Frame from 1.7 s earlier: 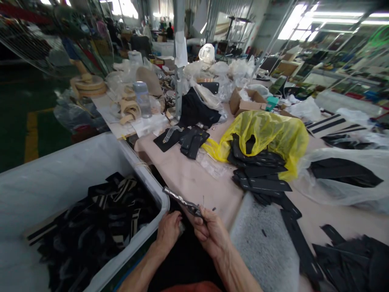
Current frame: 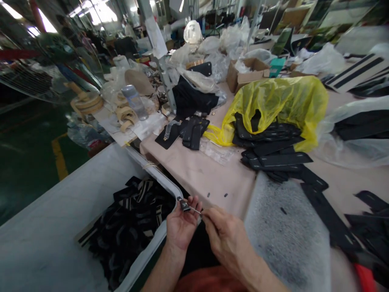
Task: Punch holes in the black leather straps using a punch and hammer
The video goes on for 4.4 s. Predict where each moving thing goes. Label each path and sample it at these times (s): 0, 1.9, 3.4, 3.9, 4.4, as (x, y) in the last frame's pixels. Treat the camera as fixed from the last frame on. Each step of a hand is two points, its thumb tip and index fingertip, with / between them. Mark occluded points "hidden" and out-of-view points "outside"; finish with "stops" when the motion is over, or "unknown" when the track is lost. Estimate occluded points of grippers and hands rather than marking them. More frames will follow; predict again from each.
steel hole punch: (184, 204) (180, 205) hidden hidden (293, 193)
black leather strap: (328, 217) (328, 217) (328, 217) (328, 217) (325, 205)
right hand: (205, 217)/(203, 225) (229, 209)/(221, 210) unknown

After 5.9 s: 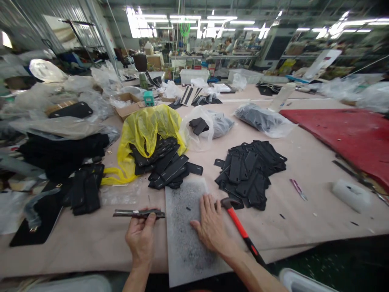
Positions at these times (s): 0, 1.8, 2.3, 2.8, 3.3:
steel hole punch: (139, 214) (144, 226) (171, 193) (175, 197) (177, 198)
black leather strap: hidden (195, 200) (193, 227) stops
left hand: (153, 212)/(147, 208) (160, 223)/(155, 218) (181, 198)/(177, 191) (183, 201)/(185, 197) (186, 200)/(189, 198)
right hand: (190, 222)/(198, 201) (205, 209)/(203, 200) (202, 247)/(201, 225) (193, 251)/(192, 221) (187, 256)/(190, 219)

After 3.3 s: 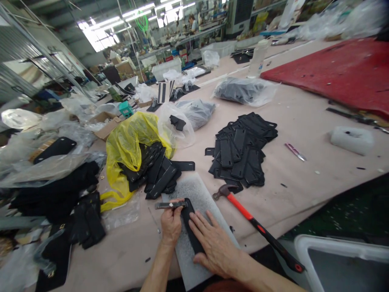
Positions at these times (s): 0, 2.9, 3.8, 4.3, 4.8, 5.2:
steel hole punch: (171, 205) (367, 119) (379, 115) (213, 197) (188, 201) (177, 208)
right hand: (193, 260)/(188, 222) (369, 116)/(363, 121) (372, 112)/(362, 124) (211, 193)/(216, 201) (190, 211)/(198, 216) (187, 223)/(185, 218)

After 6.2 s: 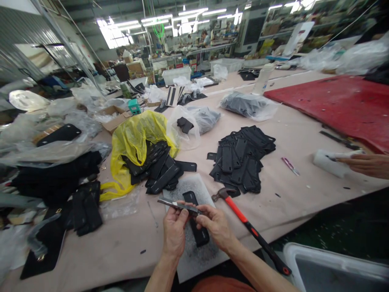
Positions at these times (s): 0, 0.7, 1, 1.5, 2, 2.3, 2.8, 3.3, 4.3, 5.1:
steel hole punch: (181, 207) (182, 209) (172, 205) (175, 194) (176, 192) (177, 192) (182, 191) (185, 192) (188, 190) (188, 190)
red-handled claw hammer: (246, 223) (246, 223) (246, 223) (246, 223) (246, 223) (246, 223) (246, 223) (246, 223) (240, 170) (218, 186)
black leather strap: (196, 221) (196, 221) (195, 209) (192, 211) (194, 216) stops
left hand: (187, 209)/(183, 203) (195, 217)/(193, 209) (185, 207)/(183, 202) (184, 199)/(184, 196) (185, 195)/(187, 193) (186, 194)/(187, 192) (188, 195)/(190, 193) (189, 196)/(191, 193) (188, 197)/(190, 197) (188, 197)/(190, 198)
right hand: (197, 217)/(194, 212) (200, 210)/(196, 225) (198, 223)/(194, 213) (189, 240)/(191, 213) (187, 239)/(187, 212) (182, 238)/(186, 210) unknown

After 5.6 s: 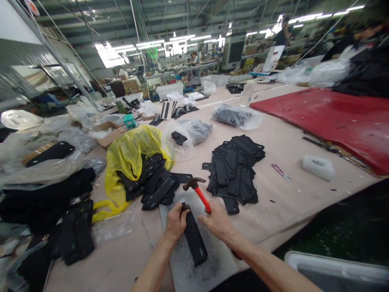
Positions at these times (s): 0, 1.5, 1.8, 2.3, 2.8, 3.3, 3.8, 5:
steel hole punch: (183, 205) (169, 206) (170, 207) (170, 213) (177, 215) (187, 217) (188, 214) (189, 212)
red-handled claw hammer: (205, 204) (222, 209) (222, 209) (222, 209) (222, 209) (222, 209) (221, 211) (273, 170)
black leather strap: (194, 236) (194, 236) (191, 232) (187, 209) (185, 204) stops
left hand: (186, 209)/(188, 207) (177, 209)/(179, 207) (178, 209)/(179, 207) (179, 215)/(181, 212) (186, 218)/(188, 214) (190, 219)/(193, 214) (190, 220)/(193, 214) (189, 220)/(192, 219)
right hand: (201, 213)/(206, 211) (204, 235)/(201, 214) (193, 268)/(186, 235) (188, 239)/(186, 208) (198, 222)/(191, 206) (198, 222)/(192, 206) (225, 219)/(224, 215) (247, 211)/(245, 217)

